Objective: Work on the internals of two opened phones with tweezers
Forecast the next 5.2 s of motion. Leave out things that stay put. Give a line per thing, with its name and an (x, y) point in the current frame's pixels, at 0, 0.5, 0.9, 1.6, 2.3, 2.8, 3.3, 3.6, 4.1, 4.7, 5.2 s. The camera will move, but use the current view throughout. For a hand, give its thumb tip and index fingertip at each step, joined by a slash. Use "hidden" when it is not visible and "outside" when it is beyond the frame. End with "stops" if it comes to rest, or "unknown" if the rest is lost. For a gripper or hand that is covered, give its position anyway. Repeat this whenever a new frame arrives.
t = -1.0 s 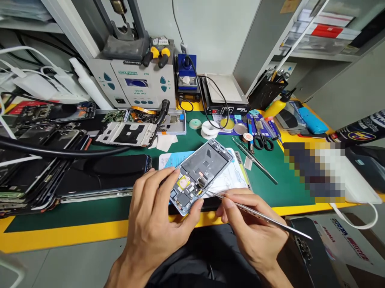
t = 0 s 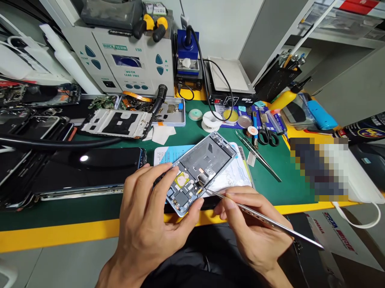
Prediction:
long metal tweezers: (264, 218) (265, 220) (265, 218) (261, 218) (262, 217) (262, 218) (261, 218) (261, 218) (260, 221) (261, 230) (286, 202)
left hand: (190, 197)/(183, 171) (191, 195)/(182, 170) (189, 198)/(182, 172) (189, 197)/(182, 173) (189, 197)/(177, 171) (191, 197)/(179, 171) (204, 203)/(193, 175) (190, 197)/(177, 172) (190, 197)/(177, 171) (190, 196)/(177, 171) (188, 197)/(176, 168)
right hand: (226, 201)/(226, 198) (226, 203)/(226, 199) (231, 201)/(229, 200) (228, 202)/(226, 198) (228, 201)/(227, 199) (226, 203)/(227, 200) (227, 202)/(226, 201) (226, 203)/(225, 200) (226, 205)/(224, 203) (226, 208)/(221, 206) (243, 187)/(238, 193)

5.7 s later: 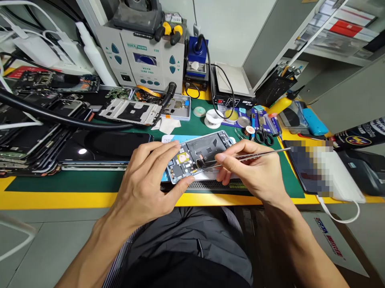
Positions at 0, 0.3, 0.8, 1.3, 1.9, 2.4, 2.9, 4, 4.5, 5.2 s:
right hand: (219, 154)/(225, 162) (215, 155)/(219, 162) (211, 158)/(217, 163) (210, 158)/(216, 163) (210, 158)/(216, 164) (210, 158)/(216, 164) (207, 157)/(216, 163) (208, 158)/(215, 163) (208, 159)/(217, 163) (213, 153)/(220, 162)

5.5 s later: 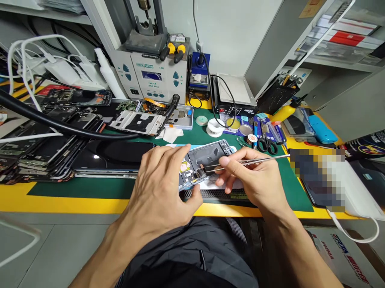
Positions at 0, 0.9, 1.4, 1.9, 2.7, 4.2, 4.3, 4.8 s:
long metal tweezers: (245, 162) (247, 164) (245, 165) (243, 166) (231, 159) stops
left hand: (192, 181)/(191, 147) (195, 179)/(194, 143) (188, 181)/(191, 144) (189, 182)/(191, 143) (190, 181)/(192, 141) stops
right hand: (221, 159)/(225, 169) (223, 161)/(227, 168) (221, 163)/(226, 169) (219, 163)/(224, 169) (205, 164)/(213, 171) (206, 169)/(213, 176) (204, 168)/(213, 175) (205, 165)/(212, 172)

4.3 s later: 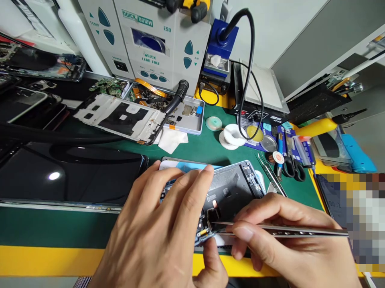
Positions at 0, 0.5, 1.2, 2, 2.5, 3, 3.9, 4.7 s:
long metal tweezers: (281, 230) (287, 231) (291, 227) (291, 230) (293, 224) stops
left hand: (197, 231)/(211, 169) (198, 225)/(209, 168) (200, 224)/(212, 169) (201, 225)/(210, 170) (198, 223)/(207, 167) (205, 227)/(211, 168) (210, 221)/(214, 166) (207, 221)/(209, 166)
right hand: (229, 226)/(240, 238) (231, 223)/(242, 239) (248, 210)/(255, 229) (243, 218)/(253, 236) (248, 212)/(259, 232) (248, 215)/(258, 229) (248, 218)/(256, 236) (246, 218)/(255, 234)

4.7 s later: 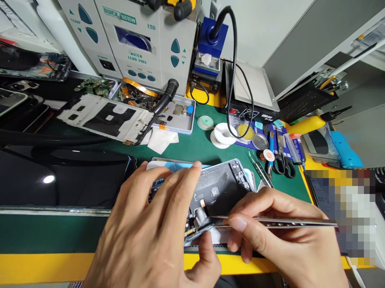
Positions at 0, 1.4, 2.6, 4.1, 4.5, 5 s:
opened light-blue phone frame: (199, 200) (199, 202) (196, 204) (191, 205) stops
long metal tweezers: (274, 222) (281, 222) (281, 225) (262, 241) stops
left hand: (194, 221)/(194, 166) (191, 222)/(198, 168) (179, 229)/(195, 171) (171, 233)/(193, 175) (168, 235)/(192, 178) (172, 232)/(194, 175)
right hand: (229, 217)/(239, 233) (240, 211)/(248, 228) (242, 212)/(247, 227) (210, 228)/(219, 242) (209, 233)/(216, 244) (210, 229)/(220, 246)

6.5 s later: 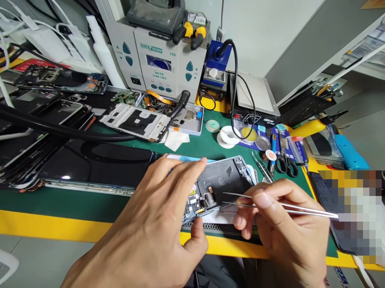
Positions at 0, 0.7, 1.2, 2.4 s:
long metal tweezers: (280, 206) (286, 211) (297, 211) (295, 212)
left hand: (190, 209)/(207, 161) (191, 209)/(209, 162) (198, 208)/(210, 161) (199, 208)/(212, 161)
right hand: (258, 194)/(258, 205) (260, 200)/(261, 208) (277, 196)/(278, 206) (275, 198)/(277, 206)

